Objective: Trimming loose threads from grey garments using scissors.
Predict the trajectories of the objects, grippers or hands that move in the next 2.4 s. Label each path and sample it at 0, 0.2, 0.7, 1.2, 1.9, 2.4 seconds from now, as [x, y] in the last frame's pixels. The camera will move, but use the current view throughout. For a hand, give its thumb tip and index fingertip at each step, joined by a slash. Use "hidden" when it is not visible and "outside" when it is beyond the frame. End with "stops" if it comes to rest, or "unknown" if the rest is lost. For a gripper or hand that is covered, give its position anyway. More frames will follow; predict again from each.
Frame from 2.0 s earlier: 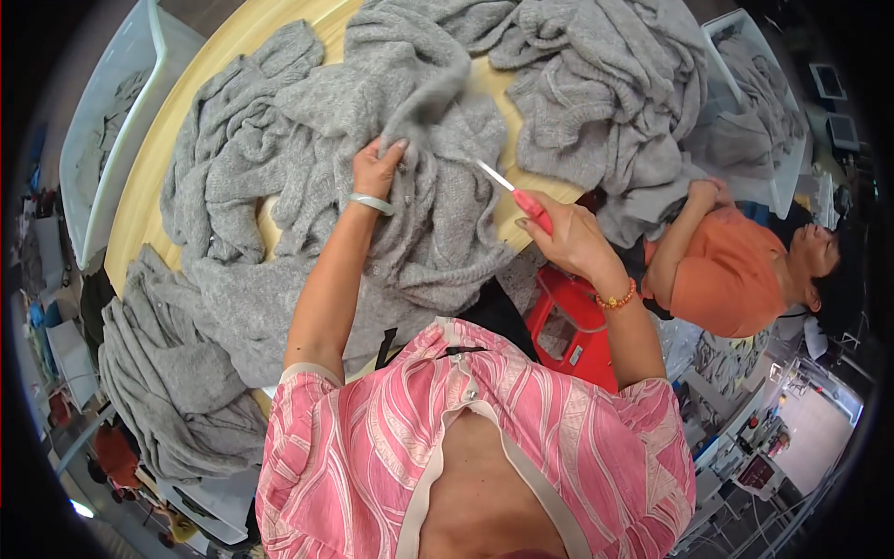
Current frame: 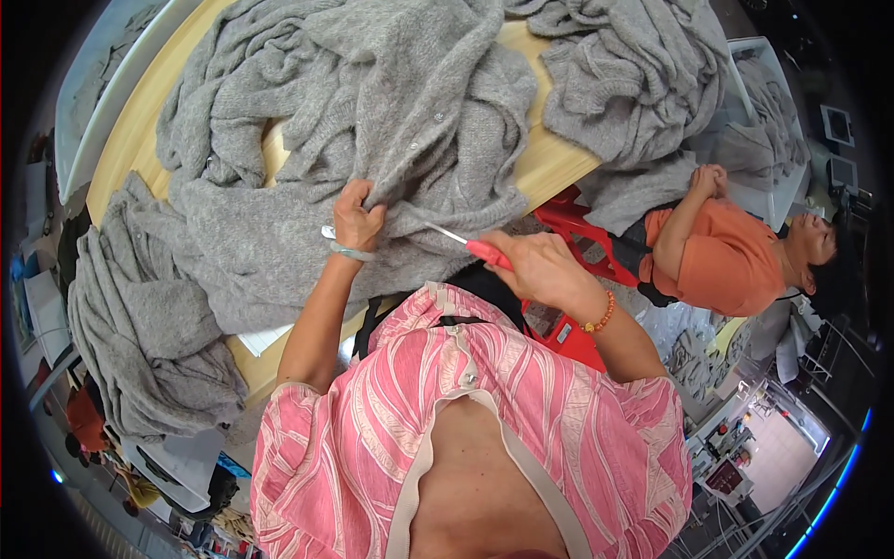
red-handled scissors: [472, 246] [477, 240] [469, 234] [495, 225] [500, 193] [471, 196]
grey knit cardigan: [412, 119] [411, 119] [429, 104] [426, 103] [421, 82] [445, 104]
left hand: [378, 204]/[374, 190] [379, 201]/[383, 189] [385, 194]/[368, 159] [428, 144]/[432, 129] [396, 214]/[412, 158] [449, 235]/[445, 188]
right hand: [497, 264]/[491, 237] [491, 274]/[487, 245] [493, 256]/[492, 234] [522, 251]/[525, 226] [517, 216]/[517, 199] [489, 216]/[485, 189]

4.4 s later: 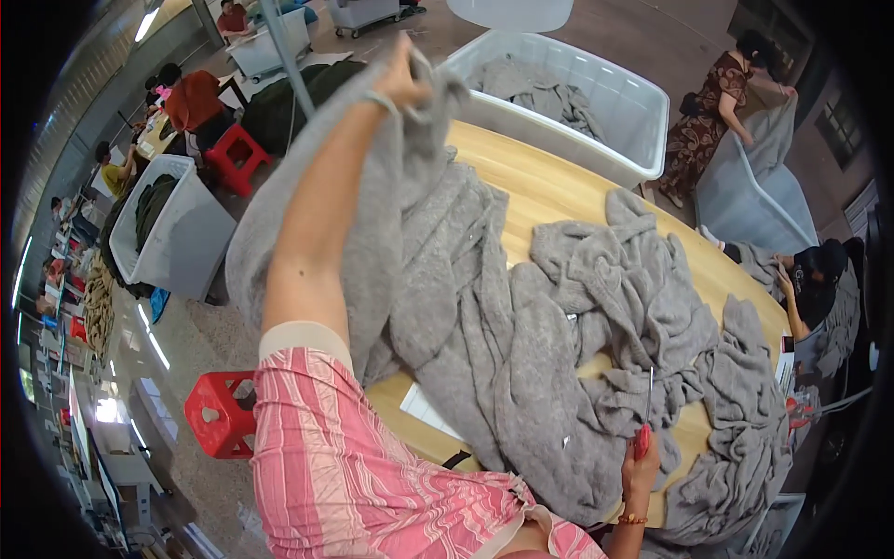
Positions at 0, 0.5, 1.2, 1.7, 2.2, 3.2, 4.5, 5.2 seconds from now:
red-handled scissors: [645, 423] [627, 422] [653, 469] [653, 490] [649, 481] [661, 455] [664, 468] [660, 445]
grey knit cardigan: [349, 196] [373, 224] [403, 241] stops
grey knit cardigan: [622, 279] [622, 279] [646, 301] [648, 335] [636, 339] [629, 323] [655, 338] [639, 331]
left hand: [420, 79]/[412, 41] [344, 187]/[332, 164] [640, 330]/[629, 327] [655, 385]/[652, 387] [629, 407]/[629, 403] [640, 361]/[641, 358] [634, 433]/[636, 428] [644, 373]/[641, 376]
right hand: [633, 441]/[641, 431] [620, 442]/[632, 429] [647, 485]/[656, 474] [649, 506]/[656, 493] [642, 500]/[648, 487] [656, 474]/[663, 460] [659, 483]/[665, 471] [658, 465]/[663, 457]

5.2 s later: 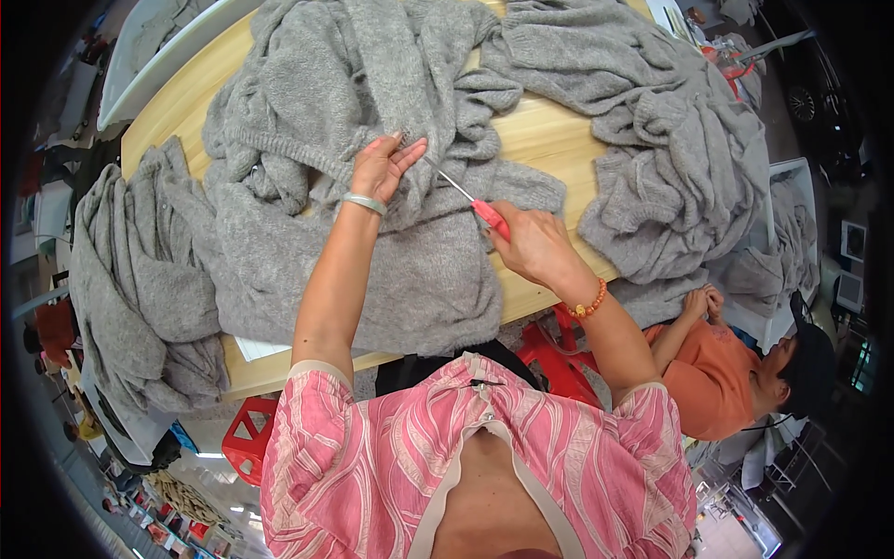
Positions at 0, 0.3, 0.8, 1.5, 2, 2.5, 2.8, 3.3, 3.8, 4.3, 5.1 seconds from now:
red-handled scissors: [475, 203] [462, 211] [518, 219] [523, 197] [524, 211] [548, 241] [503, 296] [507, 252] [483, 251] [506, 228] [481, 247]
grey knit cardigan: [363, 98] [355, 89] [374, 110] [370, 134] [384, 132] [412, 142] [410, 144] [408, 132] [405, 141] [410, 125] [410, 128]
left hand: [397, 133]/[397, 139] [393, 136]/[393, 142] [465, 183]/[449, 168] [377, 207]/[368, 193] [285, 128]/[276, 124] [461, 239]/[463, 217] [440, 207]/[447, 183] [453, 173]/[443, 138] [427, 171]/[426, 165] [448, 148]/[417, 120] [409, 168]/[408, 162]
right hand: [495, 230]/[499, 212] [488, 233]/[494, 217] [524, 250]/[525, 225] [524, 230]/[523, 204] [526, 240]/[527, 214] [550, 265]/[556, 243] [523, 313]/[524, 293] [519, 278]/[519, 251] [502, 276]/[506, 257] [513, 257]/[515, 235] [501, 270]/[509, 255]

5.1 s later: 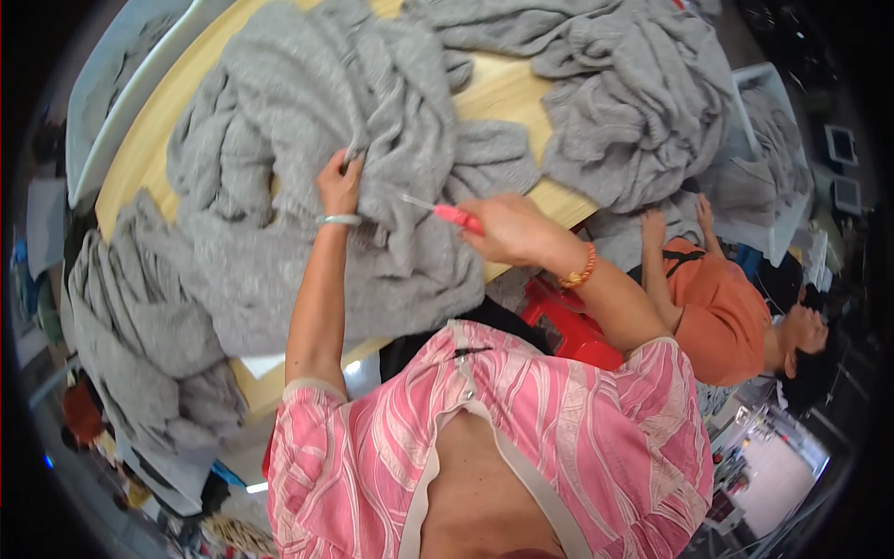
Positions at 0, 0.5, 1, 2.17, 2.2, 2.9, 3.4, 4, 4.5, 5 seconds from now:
red-handled scissors: [440, 211] [465, 251] hidden [653, 112] [643, 106] [630, 126] [592, 123] [510, 159] [523, 202] [539, 200]
grey knit cardigan: [356, 119] [351, 135] [353, 138] [692, 89] [673, 79] [647, 74] stops
grey knit cardigan: [503, 20] [503, 20] [503, 20] [503, 20] [503, 20] outside [427, 15] [342, 160] [345, 169] [359, 156]
left hand: [361, 156]/[359, 150] [385, 206]/[371, 180] [373, 302]/[362, 278] [633, 54]/[641, 38] [624, 49]/[630, 34] [463, 39]/outside [276, 77]/[268, 52] [379, 298]/[374, 259] [384, 291]/[387, 273] [365, 168]/[373, 167]
right hand: [465, 228]/[471, 212] [493, 267]/[494, 252] [421, 265]/[423, 253] [650, 120]/[648, 114] [645, 124]/[643, 113] [635, 145]/[632, 120] [599, 146]/[595, 118] [517, 188]/[515, 158] [528, 227]/[531, 197] [540, 231]/[540, 200]

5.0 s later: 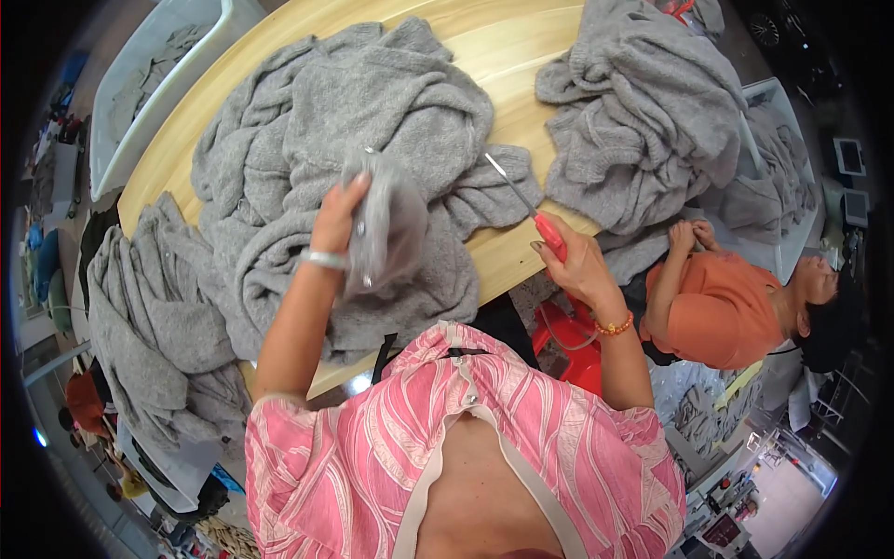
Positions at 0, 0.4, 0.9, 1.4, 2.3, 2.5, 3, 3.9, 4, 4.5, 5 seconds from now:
red-handled scissors: [538, 217] [472, 278] [492, 248] [474, 262] [512, 271] [494, 284] [539, 230] [541, 208] [536, 209] [486, 243] [486, 196]
grey knit cardigan: [370, 175] [352, 174] [353, 185] [351, 192] [362, 178] [372, 174] [391, 158] [347, 172] [336, 176] [353, 170] [355, 176]
left hand: [374, 185]/[382, 184] [405, 169]/[417, 166] [389, 227]/[380, 191] [373, 225]/[374, 219] [444, 194]/[445, 179] [431, 194]/[437, 193] [462, 162]/[450, 132] [333, 125]/[292, 116] [316, 127]/[294, 116] [409, 186]/[415, 179] [381, 113]/[377, 116]
right hand: [539, 246]/[540, 216] [496, 290]/[491, 267] [502, 272]/[501, 242] [489, 284]/[484, 255] [519, 296]/[523, 272] [506, 310]/[502, 283] [549, 251]/[547, 227] [550, 227]/[548, 205] [545, 228]/[543, 205] [509, 258]/[501, 240] [502, 218]/[497, 191]

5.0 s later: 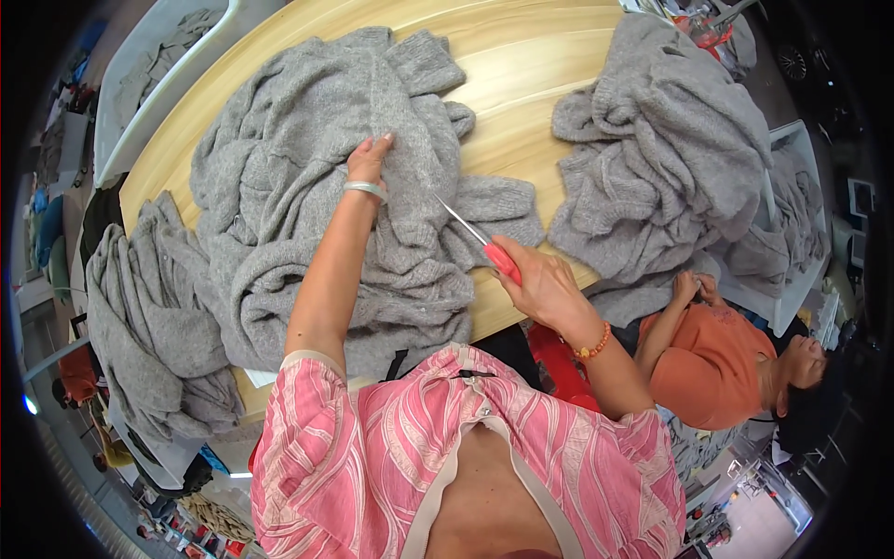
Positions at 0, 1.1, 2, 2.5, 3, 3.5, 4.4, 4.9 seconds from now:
red-handled scissors: [487, 246] [503, 277] hidden hidden [667, 227] [462, 289] [403, 378] [465, 392]
grey knit cardigan: [356, 203] [351, 194] [328, 293] [713, 48] [667, 112] [673, 122] stops
left hand: [390, 133]/[386, 133] [433, 282]/[439, 228] [334, 543]/[335, 535] [732, 158]/[781, 162] [631, 183]/[654, 179] [459, 264]/[489, 281] [333, 398]/[383, 418] [437, 406]/[469, 420]
right hand: [501, 271]/[500, 242] [507, 301]/[510, 278] [371, 309]/[352, 277] [795, 98]/[816, 76] [651, 238]/[665, 226] [472, 307]/[476, 295] [427, 396]/[430, 381] [481, 407]/[469, 390]

